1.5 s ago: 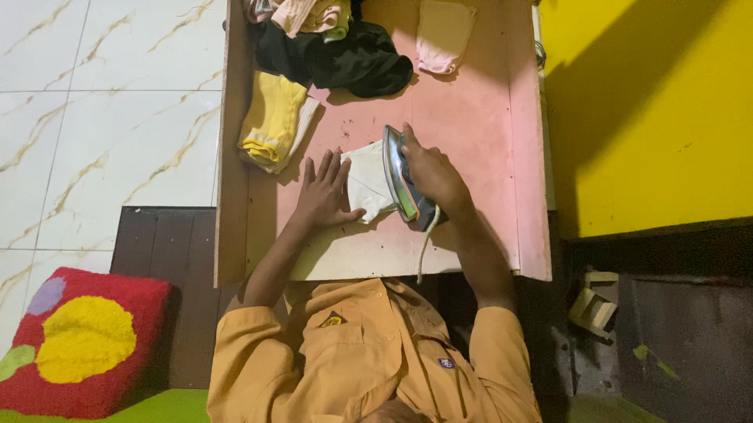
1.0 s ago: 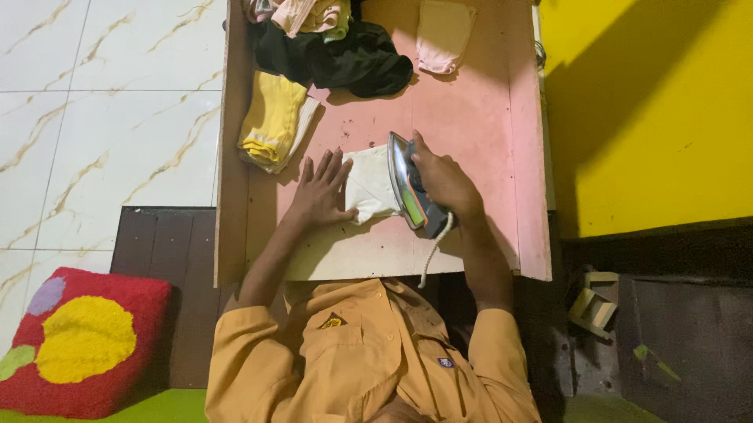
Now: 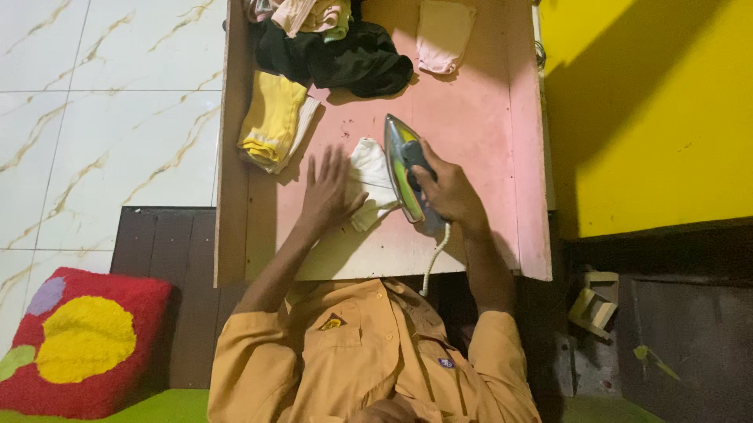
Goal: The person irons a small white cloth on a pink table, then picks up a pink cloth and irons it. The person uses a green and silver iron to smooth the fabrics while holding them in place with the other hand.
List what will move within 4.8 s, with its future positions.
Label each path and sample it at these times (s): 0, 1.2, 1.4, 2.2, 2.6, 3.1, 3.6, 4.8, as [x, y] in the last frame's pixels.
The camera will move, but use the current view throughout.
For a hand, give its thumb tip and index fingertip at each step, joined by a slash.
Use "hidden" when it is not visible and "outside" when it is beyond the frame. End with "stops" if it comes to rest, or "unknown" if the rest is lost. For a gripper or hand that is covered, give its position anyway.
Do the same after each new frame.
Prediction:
green and silver iron: [412, 174] [389, 183] [396, 189] [400, 197] [403, 197] [402, 191] [426, 168] [441, 158]
left hand: [370, 195]/[347, 149] [371, 219]/[334, 166] [371, 219]/[334, 166] [372, 219]/[334, 167] [372, 219]/[335, 167] [371, 219]/[335, 168] [373, 242]/[349, 187] [357, 178]/[351, 151]
right hand: [416, 170]/[422, 140] [384, 163]/[393, 138] [395, 171]/[399, 145] [399, 177]/[403, 154] [402, 178]/[409, 153] [402, 165]/[408, 145] [443, 162]/[447, 138] [458, 154]/[465, 128]

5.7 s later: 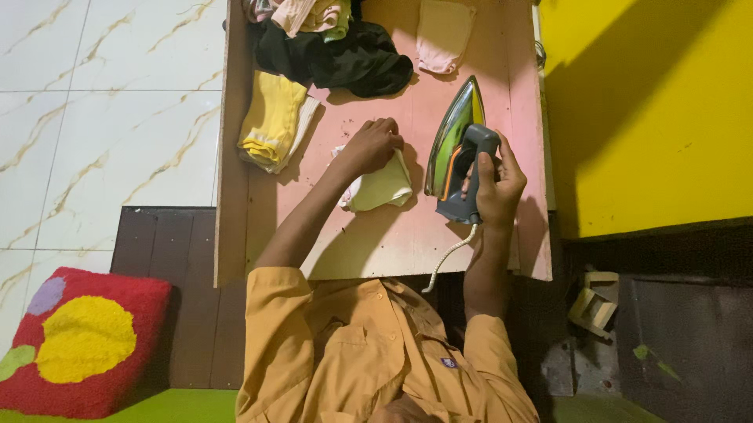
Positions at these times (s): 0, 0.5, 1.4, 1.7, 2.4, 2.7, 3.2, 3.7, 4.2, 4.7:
green and silver iron: [460, 155] [460, 156] [464, 156] [459, 159] [503, 152] [496, 152] [491, 151] [481, 153] [397, 178] [391, 195]
small white cloth: [376, 179] [381, 176] [392, 207] [392, 212] [402, 226] [397, 225] [386, 232] [382, 216] [371, 193] [367, 189]
left hand: [389, 152]/[399, 151] [387, 160]/[398, 137] [374, 196]/[383, 184] [376, 201]/[385, 191] [420, 212]/[433, 203] [411, 202]/[412, 191] [388, 216]/[393, 200] [383, 191]/[384, 184] [369, 193]/[358, 158] [372, 217]/[347, 162]
right hand: [482, 153]/[490, 130] [480, 153]/[490, 129] [484, 153]/[493, 129] [480, 154]/[486, 131] [535, 154]/[543, 134] [526, 151]/[528, 134] [520, 149]/[520, 134] [508, 153]/[515, 130] [406, 167]/[414, 138] [385, 172]/[395, 141]

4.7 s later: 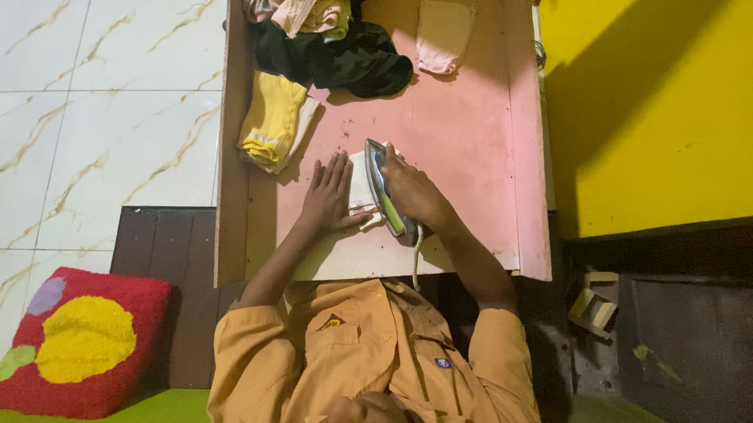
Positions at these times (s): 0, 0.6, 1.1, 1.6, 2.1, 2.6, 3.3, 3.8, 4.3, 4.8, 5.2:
green and silver iron: [389, 193] [383, 177] [396, 191] [388, 184] [385, 180] [403, 194] [423, 191] [386, 195] [377, 188] [381, 194] [383, 196]
small white cloth: [365, 187] [362, 188] [366, 187] [363, 187] [362, 187] [368, 186] [347, 165] [355, 181] stops
left hand: [370, 215]/[345, 160] [370, 217]/[344, 161] [370, 218]/[345, 162] [372, 219]/[345, 162] [371, 216]/[343, 162] [364, 223]/[346, 158] [358, 188]/[321, 153] [340, 184]/[325, 156] [355, 198]/[332, 165] [356, 203]/[333, 169] [357, 206]/[334, 169]
right hand: [383, 170]/[393, 139] [383, 158]/[390, 128] [395, 169]/[405, 141] [387, 163]/[396, 133] [390, 165]/[396, 135] [403, 173]/[415, 143] [428, 186]/[440, 157] [387, 181]/[386, 148] [379, 174]/[369, 135] [380, 181]/[378, 145] [382, 181]/[379, 144]

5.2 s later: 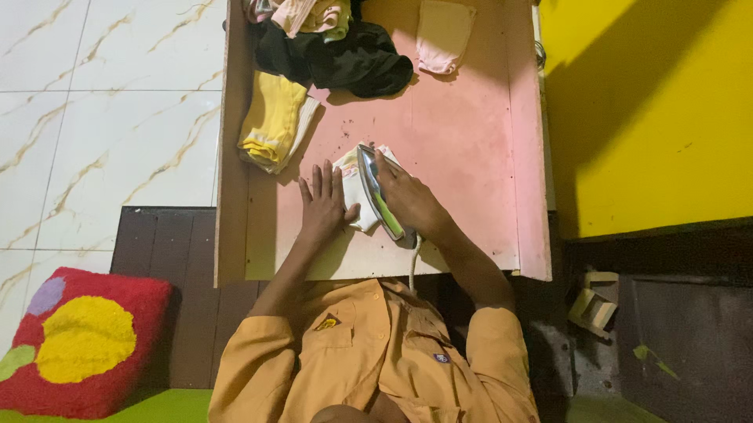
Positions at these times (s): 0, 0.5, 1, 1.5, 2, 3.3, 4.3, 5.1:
green and silver iron: [384, 196] [386, 196] [386, 191] [400, 195] [406, 195] [397, 203] [393, 192] [391, 194]
right hand: [382, 182]/[379, 145] [385, 182]/[382, 147] [389, 179]/[384, 146] [401, 176]/[399, 142] [405, 173]/[405, 143] [394, 189]/[390, 160] [390, 176]/[391, 144] [392, 181]/[392, 149]

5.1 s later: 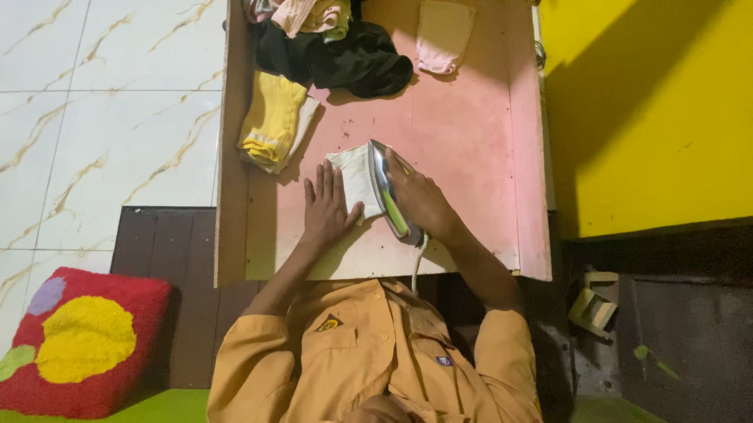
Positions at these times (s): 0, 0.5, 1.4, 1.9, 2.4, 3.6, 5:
green and silver iron: [393, 194] [391, 185] [485, 207] [493, 216] stops
small white cloth: [356, 183] [357, 182] [380, 196] [306, 200] [292, 210] [272, 223] [272, 223]
pink baby pants: [445, 35] [445, 35] [445, 35] [445, 35] [445, 35] [442, 34] [430, 38]
left hand: [360, 203]/[333, 169] [360, 204]/[333, 171] [364, 187]/[340, 173] [312, 218]/[301, 200] [324, 228]/[301, 197] [445, 69]/[451, 45] [437, 70]/[438, 57]
right hand: [393, 181]/[393, 149] [394, 168]/[396, 135] [497, 222]/[511, 213] [495, 231]/[502, 225] stops

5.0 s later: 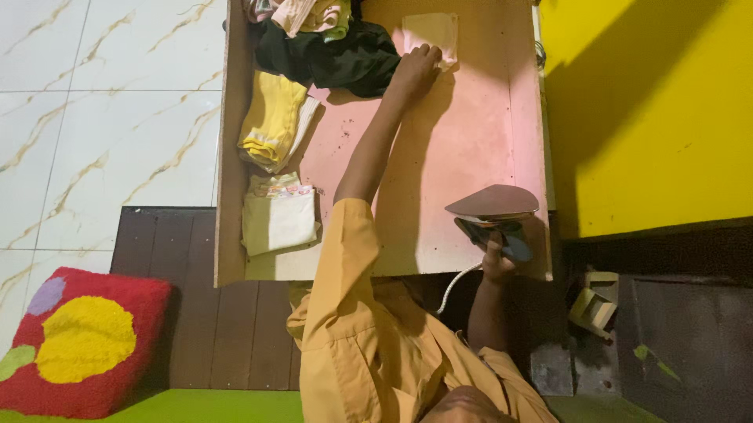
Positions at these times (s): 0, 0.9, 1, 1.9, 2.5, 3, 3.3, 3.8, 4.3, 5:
green and silver iron: [494, 219] [495, 218] [495, 218] [492, 219] [491, 219] [492, 218] [492, 219] [493, 220] [481, 203] [412, 173]
pink baby pants: [431, 36] [421, 48] [419, 52] [404, 171] [375, 195] [379, 192] [385, 182] [387, 171] [396, 178] [378, 183]
right hand: [496, 231]/[500, 224] [497, 230]/[504, 219] [497, 229]/[506, 220] [493, 244]/[502, 231] [492, 238]/[498, 224] [493, 241]/[505, 222] [494, 233]/[501, 224] [494, 243]/[506, 223] [479, 226]/[492, 211] [402, 154]/[418, 137]

